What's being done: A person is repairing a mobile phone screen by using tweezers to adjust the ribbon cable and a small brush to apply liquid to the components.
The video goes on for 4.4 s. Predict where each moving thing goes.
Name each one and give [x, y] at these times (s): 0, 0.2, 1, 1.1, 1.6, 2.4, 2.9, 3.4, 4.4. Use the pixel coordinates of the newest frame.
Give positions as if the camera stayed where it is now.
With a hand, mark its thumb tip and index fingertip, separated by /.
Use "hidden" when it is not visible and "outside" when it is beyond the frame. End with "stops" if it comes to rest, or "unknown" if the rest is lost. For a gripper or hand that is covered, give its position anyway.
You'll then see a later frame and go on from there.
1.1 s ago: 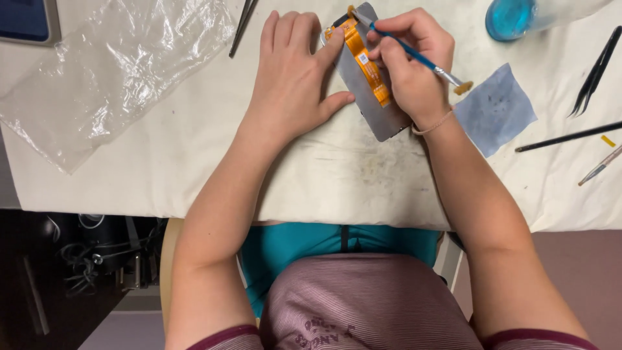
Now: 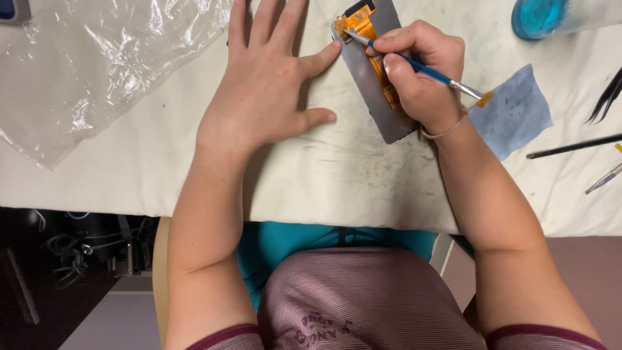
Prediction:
blue-handled double-ended brush: [418, 66] [422, 65] [424, 65] [418, 62] [428, 54] [430, 64] [440, 62] [449, 50] [468, 41]
left hand: [335, 120]/[342, 42] [334, 111]/[339, 37] [339, 100]/[342, 15] [338, 99]/[342, 14] [338, 102]/[341, 18] [340, 99]/[341, 17] [402, 89]/[346, 41] [399, 90]/[342, 27] [401, 90]/[346, 19]
right hand: [391, 54]/[381, 48] [396, 57]/[385, 50] [397, 52]/[389, 45] [395, 51]/[387, 44] [406, 34]/[398, 31] [405, 48]/[395, 44] [412, 55]/[397, 47] [416, 47]/[403, 40] [428, 43]/[415, 37]

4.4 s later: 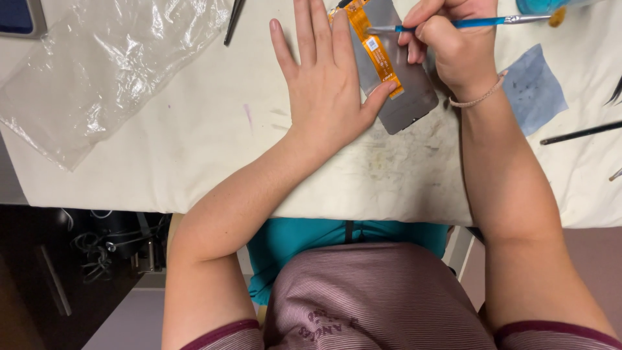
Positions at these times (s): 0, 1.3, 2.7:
blue-handled double-ended brush: [465, 23] [475, 31] [483, 29]
right hand: [424, 29]/[409, 23] [434, 42]/[418, 37] [442, 49]/[427, 47]

